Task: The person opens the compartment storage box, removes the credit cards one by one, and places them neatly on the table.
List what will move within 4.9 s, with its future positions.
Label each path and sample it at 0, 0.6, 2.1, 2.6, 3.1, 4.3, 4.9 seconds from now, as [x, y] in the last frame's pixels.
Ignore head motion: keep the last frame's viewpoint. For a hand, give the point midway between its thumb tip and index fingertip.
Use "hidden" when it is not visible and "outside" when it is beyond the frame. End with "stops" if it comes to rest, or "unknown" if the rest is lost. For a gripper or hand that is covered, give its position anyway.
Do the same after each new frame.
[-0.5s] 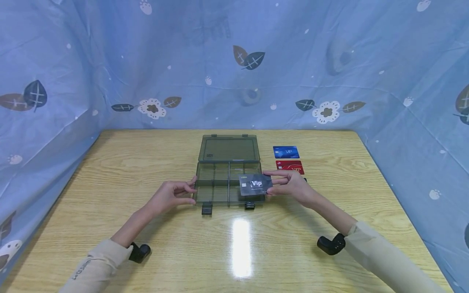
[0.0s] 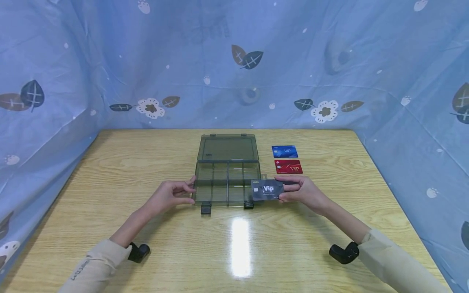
dark gray Vip card: [267, 190] [291, 196] [303, 209] [302, 210] [302, 211] [298, 209] [298, 208]
right hand: [279, 188] [303, 195] [316, 208] [314, 209] [312, 213] [309, 209] [309, 209]

